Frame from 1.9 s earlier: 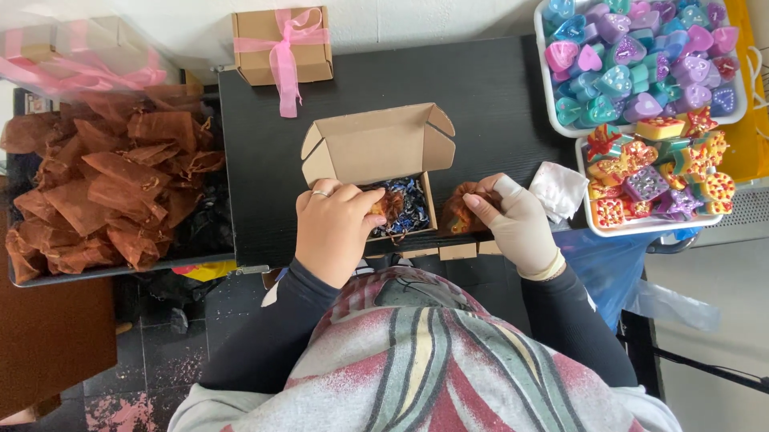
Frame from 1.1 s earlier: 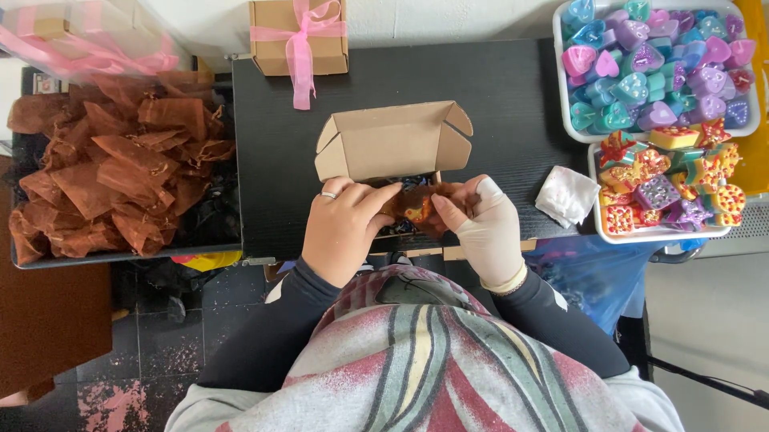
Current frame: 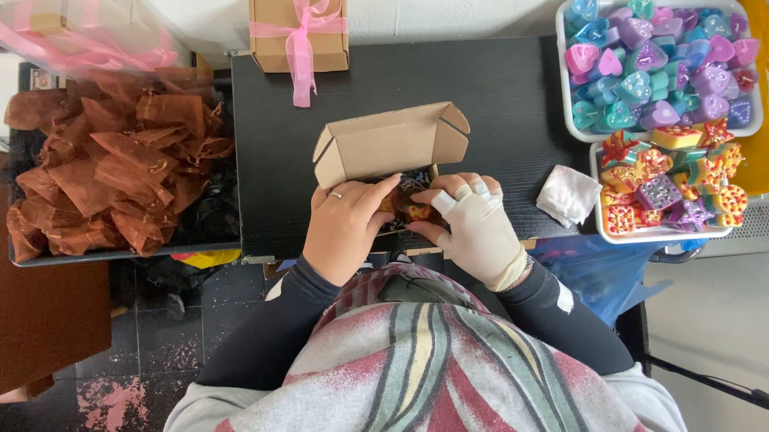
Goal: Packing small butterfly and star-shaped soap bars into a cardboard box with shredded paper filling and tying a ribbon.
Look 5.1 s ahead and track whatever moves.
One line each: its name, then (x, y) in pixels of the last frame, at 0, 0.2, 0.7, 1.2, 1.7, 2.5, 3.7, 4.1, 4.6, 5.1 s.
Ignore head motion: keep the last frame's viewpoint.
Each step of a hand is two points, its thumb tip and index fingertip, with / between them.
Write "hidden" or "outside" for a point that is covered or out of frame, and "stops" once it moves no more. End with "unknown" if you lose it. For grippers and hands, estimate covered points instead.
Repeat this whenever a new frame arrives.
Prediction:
small cardboard box: (392, 184) (391, 184) (391, 181) (393, 180) (392, 178) (394, 174) (398, 181) (405, 183) (412, 190) (404, 185)
left hand: (388, 216)/(395, 177) (388, 215)/(395, 177) (376, 208)/(390, 177) (378, 210)/(400, 190) (396, 217)/(415, 183) (420, 217)/(410, 182) (413, 211)/(422, 195) (414, 213)/(415, 199) (418, 218)/(418, 185) (412, 212)/(410, 186)
right hand: (413, 230)/(419, 196) (411, 226)/(420, 202) (411, 217)/(405, 206) (430, 219)/(437, 197) (431, 207)/(438, 196) (422, 241)/(442, 203) (441, 206)/(461, 184) (423, 184)/(431, 168) (420, 235)/(434, 169) (439, 219)/(477, 171)

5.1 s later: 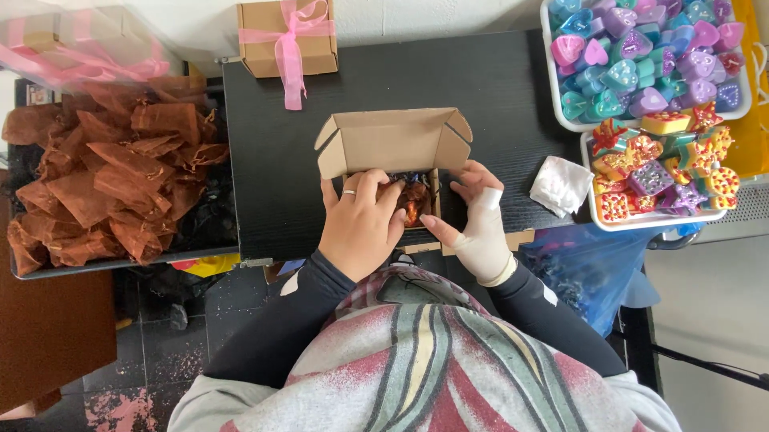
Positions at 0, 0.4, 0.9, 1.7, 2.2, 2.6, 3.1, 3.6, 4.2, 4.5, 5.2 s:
small cardboard box: (392, 186) (391, 186) (392, 183) (406, 236) (413, 264) (406, 257) (405, 252) (411, 260) (419, 227) (416, 183) (416, 183)
brown organza pouch with soap: (416, 203) (412, 207) (412, 203) (431, 241) hidden hidden hidden hidden hidden hidden hidden
brown organza pouch with butterfly soap: hidden hidden (373, 195) (382, 239) hidden hidden hidden hidden hidden hidden hidden
left hand: (401, 212)/(397, 186) (399, 210)/(398, 181) (379, 234)/(292, 173) (395, 282)/(354, 198) (396, 320)/(383, 240) (390, 295)/(359, 230) (388, 288)/(331, 208) (382, 291)/(364, 257) (405, 271)/(375, 179) (407, 238)/(386, 157) (413, 239)/(390, 210)
right hand: (428, 219)/(463, 169) (404, 226)/(424, 191) (412, 226)/(471, 152) (442, 288)/(460, 212) (435, 318)/(444, 237) (438, 283)/(468, 205) (423, 275)/(485, 177) (440, 290)/(453, 247) (458, 255)/(457, 258) (514, 255)/(564, 253) (589, 278)/(604, 288)

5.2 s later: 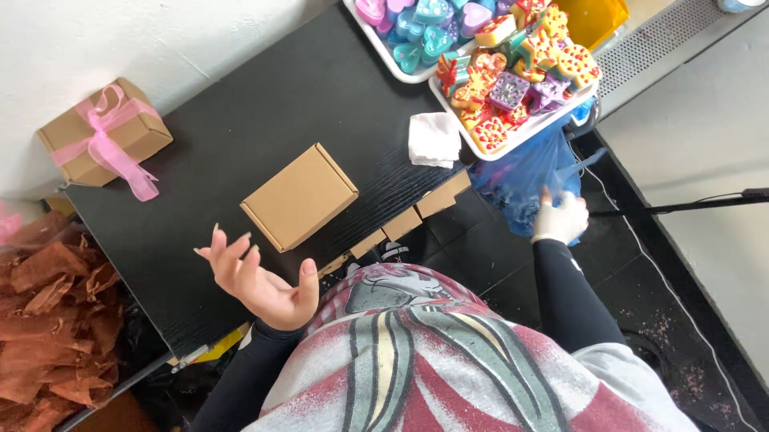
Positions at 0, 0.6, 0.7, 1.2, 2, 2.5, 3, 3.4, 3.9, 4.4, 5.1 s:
sheer pink ribbon: hidden hidden hidden (496, 189) (495, 190) (508, 195) (466, 249) (366, 257) (333, 269) (342, 263) (309, 236)
blue plastic bag of shredded paper: (529, 186) (512, 218) (512, 220) (487, 224) (489, 217) (483, 218) (483, 210) stops
left hand: (308, 259)/(258, 249) (464, 276)/(475, 264) (474, 272)/(480, 252) (445, 245)/(440, 232) (438, 233)/(434, 220) (440, 229)/(430, 217) (442, 257)/(432, 208) (364, 273)/(363, 258) (281, 293)/(280, 293) (283, 289)/(287, 285) (254, 300)/(252, 245)
right hand: (542, 192)/(561, 194) (479, 221)/(475, 228) (472, 221)/(469, 228) (494, 178)/(500, 171) (511, 189)/(513, 191) (516, 189)/(518, 193) (470, 243)/(467, 243) (379, 248)/(379, 248) (369, 241)/(368, 232) (391, 257)/(386, 234) (362, 217)/(368, 219)

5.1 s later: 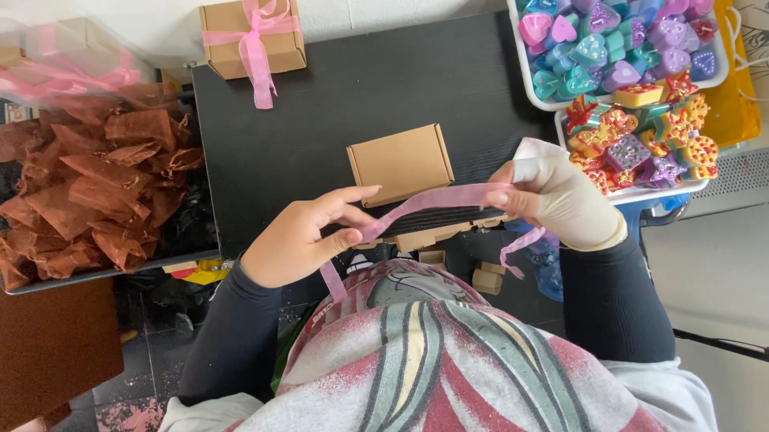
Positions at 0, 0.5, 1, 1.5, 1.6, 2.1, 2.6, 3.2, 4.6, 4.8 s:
small cardboard box: (400, 164) (400, 164) (400, 164) (405, 156) (401, 171) (405, 221) (386, 215) (365, 211) stops
sheer pink ribbon: (433, 198) (429, 233) (398, 247) (386, 220) (373, 243) (363, 279) (436, 186) (419, 185) (432, 180) (428, 178)
left hand: (363, 235)/(372, 186) (397, 245)/(398, 164) (342, 258)/(345, 266) (368, 208)/(388, 199) (366, 197)/(389, 197) (376, 215)/(385, 189) (368, 207)/(358, 184) (321, 217)/(279, 138) (388, 266)/(402, 175) (379, 272)/(398, 181)
right hand: (490, 199)/(490, 204) (451, 224)/(450, 225) (441, 196)/(444, 130) (414, 207)/(440, 133) (405, 223)/(438, 154) (444, 181)/(403, 167) (438, 178)/(418, 140) (425, 182)/(412, 157) (461, 154)/(438, 155) (457, 150)/(435, 148)

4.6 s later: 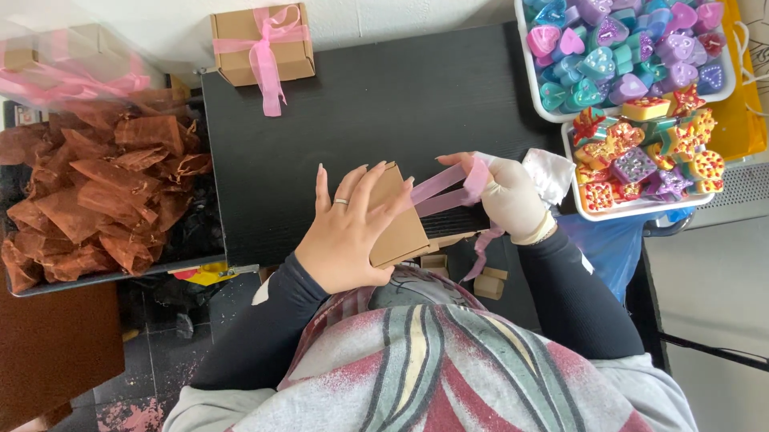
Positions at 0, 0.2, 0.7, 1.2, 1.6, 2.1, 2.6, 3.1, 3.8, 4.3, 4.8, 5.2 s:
small cardboard box: (387, 216) (387, 216) (387, 216) (387, 216) (387, 216) (387, 216) (387, 216) (396, 224) (423, 227) (432, 220) (414, 201) (408, 220)
sheer pink ribbon: (440, 188) (435, 186) (442, 192) (452, 192) (431, 193) (376, 258) (387, 238) (394, 217) (425, 225) (429, 215) (418, 205) (406, 224)
left hand: (393, 272)/(410, 183) (383, 278)/(406, 189) (372, 283)/(407, 195) (372, 278)/(407, 199) (409, 258)/(407, 205) (401, 230)/(412, 208) (389, 214)/(381, 167) (375, 214)/(376, 175) (390, 214)/(391, 190) (393, 202)/(396, 180) (383, 212)/(394, 183) (372, 218)/(378, 189)
right hand: (469, 163)/(445, 163) (465, 160)/(442, 157) (479, 163)/(463, 157) (494, 193)/(487, 145) (414, 265)/(377, 228) (379, 232)/(374, 214) (404, 187)/(394, 152) (422, 192)/(434, 185) (450, 241)/(467, 246) (467, 225)/(474, 238) (461, 206)/(470, 218) (447, 234)/(454, 252)

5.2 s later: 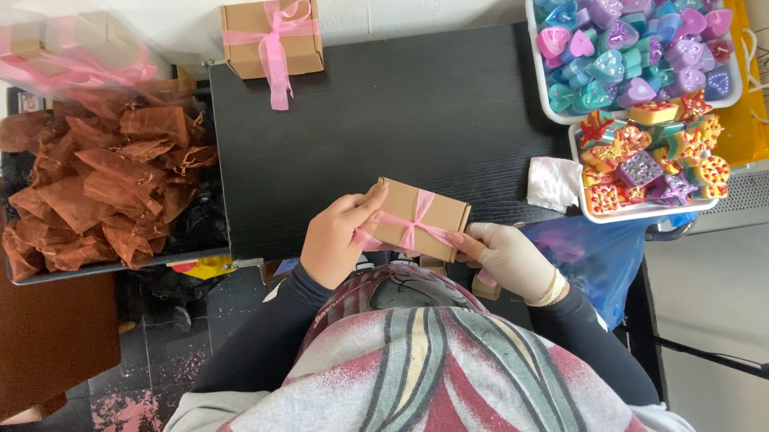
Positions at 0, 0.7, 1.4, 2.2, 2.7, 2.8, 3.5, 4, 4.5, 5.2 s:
small cardboard box: (418, 220) (463, 232) (432, 223) (384, 245) (393, 214) (387, 211) (391, 218) stops
sheer pink ribbon: (413, 223) (464, 236) (432, 226) (383, 251) (388, 215) (384, 209) (404, 209) (408, 210) (411, 215) (384, 203)
left hand: (380, 216)/(387, 187) (354, 258)/(373, 256) (362, 217)/(395, 216) (305, 217)/(375, 204) (355, 194)/(352, 180) (376, 209)/(347, 174) (389, 229)/(371, 200) (433, 269)/(439, 243) (428, 269)/(419, 228) (325, 146)/(323, 144)
right hand: (455, 234)/(460, 253) (514, 229)/(513, 248) (491, 216)/(486, 228) (449, 251)/(438, 249) (444, 227)/(455, 229) (441, 223)/(453, 224) (428, 205)/(431, 215) (429, 207)/(428, 218) (427, 202)/(423, 213) (431, 238)/(426, 242)

